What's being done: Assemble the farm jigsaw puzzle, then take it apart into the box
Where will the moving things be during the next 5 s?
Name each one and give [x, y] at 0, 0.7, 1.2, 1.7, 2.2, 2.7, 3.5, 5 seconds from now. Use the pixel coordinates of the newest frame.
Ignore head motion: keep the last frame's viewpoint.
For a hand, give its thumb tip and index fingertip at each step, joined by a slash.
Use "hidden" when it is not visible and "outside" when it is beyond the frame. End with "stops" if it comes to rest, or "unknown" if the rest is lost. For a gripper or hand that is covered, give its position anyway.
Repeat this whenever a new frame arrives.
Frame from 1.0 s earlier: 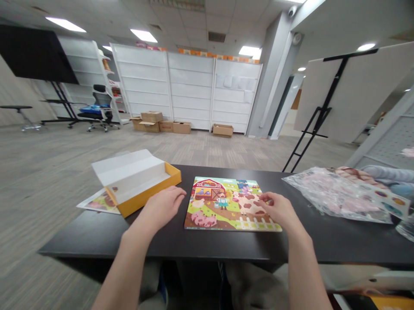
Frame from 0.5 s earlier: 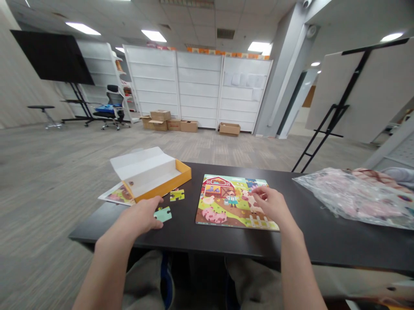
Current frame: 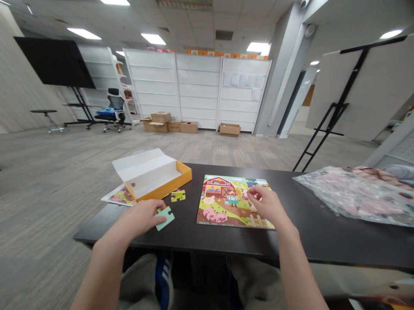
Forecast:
mint green puzzle piece: [166, 218] [225, 192] [252, 172] [251, 180] stops
left hand: [163, 218]/[164, 213] [222, 192]/[219, 190] [211, 199]/[212, 193] [204, 200]/[206, 193] [199, 192]/[200, 191] [183, 197]/[184, 192] [182, 200]/[181, 195] [205, 199]/[202, 199]
right hand: [249, 195]/[248, 197] [223, 201]/[219, 194] [256, 170]/[255, 168] [255, 179]/[253, 177] [253, 181]/[251, 180] [253, 181]/[251, 180] [257, 179]/[254, 178] [258, 183]/[255, 181]

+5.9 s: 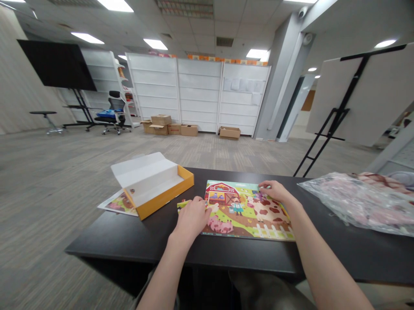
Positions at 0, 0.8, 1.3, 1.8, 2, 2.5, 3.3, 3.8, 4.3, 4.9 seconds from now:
yellow-green puzzle piece: [182, 205] [185, 207] [205, 194] [247, 180] [261, 183] [257, 191] stops
left hand: [208, 208]/[206, 208] [183, 211]/[183, 199] [206, 194]/[198, 192] [233, 196]/[231, 197] [219, 197]/[219, 195] [207, 199]/[207, 199] [210, 198]/[210, 199] [203, 202]/[203, 203] [208, 203]/[206, 202] [208, 201]/[205, 204]
right hand: [261, 189]/[259, 188] [267, 191]/[265, 192] [248, 185]/[248, 187] [251, 181]/[251, 179] [261, 183]/[262, 181] [258, 193]/[259, 191] [261, 195]/[258, 190] [262, 196]/[260, 195] [276, 197]/[279, 194] [277, 203]/[278, 204]

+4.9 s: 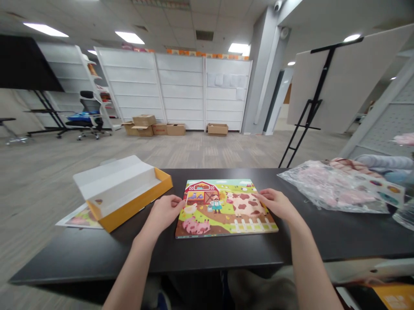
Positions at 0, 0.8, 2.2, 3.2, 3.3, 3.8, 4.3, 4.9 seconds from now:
yellow cardboard box with white lid: [127, 193] [132, 187] [206, 186] stops
brown-spotted cream puzzle piece: hidden hidden [256, 195] [231, 181] [224, 188] [221, 192] stops
left hand: [187, 203]/[185, 206] [136, 200]/[133, 197] [200, 206]/[203, 203] [201, 207]/[204, 204] [200, 207]/[204, 204] [201, 207]/[203, 204] [200, 208]/[203, 203] [200, 208]/[204, 199]
right hand: [257, 196]/[259, 196] [258, 197]/[260, 197] [258, 193]/[260, 193] [237, 183]/[240, 182] [231, 185]/[232, 183] [260, 208]/[264, 206] [261, 205]/[265, 203] [262, 203]/[265, 200]

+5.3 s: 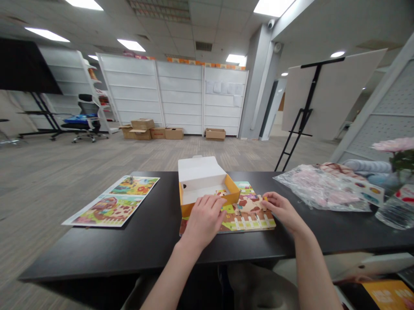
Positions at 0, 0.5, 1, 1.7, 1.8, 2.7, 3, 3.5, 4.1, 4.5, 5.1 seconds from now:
cow and fence puzzle section: [252, 214] [255, 211] [258, 206] [238, 198] [236, 198] [183, 188] [183, 190] [180, 190] [193, 190] [193, 188] [189, 188]
left hand: [223, 211]/[226, 203] [244, 219]/[240, 202] [252, 211]/[251, 205] [233, 197]/[232, 194] [229, 197]/[229, 195] [192, 186]/[192, 180] [190, 187]/[188, 182] [188, 187]/[189, 181] [195, 187]/[192, 180] [195, 186]/[194, 179] [198, 188]/[193, 182]
right hand: [261, 201]/[263, 199] [264, 202]/[266, 200] [264, 197]/[263, 193] [239, 191]/[241, 185] [236, 190]/[239, 184] [198, 177]/[202, 179] [207, 175]/[210, 176] [217, 178]/[218, 176] [209, 184]/[210, 184] [209, 185]/[210, 186] [222, 181]/[221, 181]

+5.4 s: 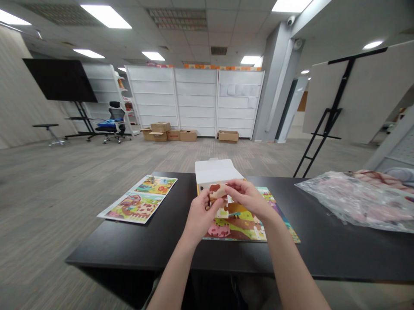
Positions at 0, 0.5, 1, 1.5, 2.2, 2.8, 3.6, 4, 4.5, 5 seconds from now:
yellow cardboard box with white lid: [220, 185] [220, 185] [220, 185] [222, 189] [223, 191] stops
left hand: [226, 199]/[223, 190] [223, 201]/[219, 195] [221, 197]/[219, 191] [217, 207]/[219, 205] [219, 211]/[216, 212] [234, 225]/[234, 219] [243, 236]/[239, 229] [245, 238]/[241, 230] [245, 233]/[241, 229] [245, 232]/[243, 228]
right hand: [225, 187]/[223, 189] [236, 181]/[238, 179] [224, 194]/[223, 189] [246, 189]/[244, 184] [271, 212]/[269, 217] [264, 235]/[259, 225] [266, 244]/[263, 230] [266, 242]/[262, 232] [263, 237]/[262, 234] [261, 237]/[259, 229]

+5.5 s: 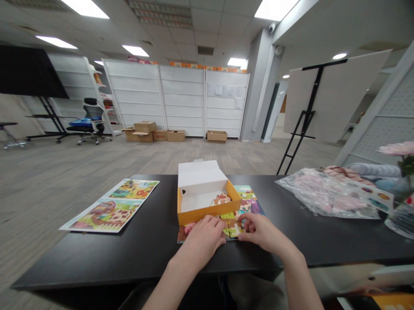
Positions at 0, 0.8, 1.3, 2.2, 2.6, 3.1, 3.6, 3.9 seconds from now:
grass and path puzzle section: [233, 229] [234, 232] [232, 231] [221, 227] [193, 198] [193, 203] stops
left hand: [223, 240]/[226, 229] [222, 243]/[229, 227] [224, 243]/[233, 218] [220, 238]/[227, 221] [195, 201]/[194, 197] [198, 207]/[197, 204] [186, 210]/[190, 202] [182, 243]/[188, 228]
right hand: [241, 237]/[238, 224] [242, 238]/[244, 227] [231, 223]/[238, 223] [222, 220]/[227, 216] [228, 209]/[226, 205] [223, 214]/[223, 212] [207, 239]/[206, 226] [208, 242]/[208, 232]

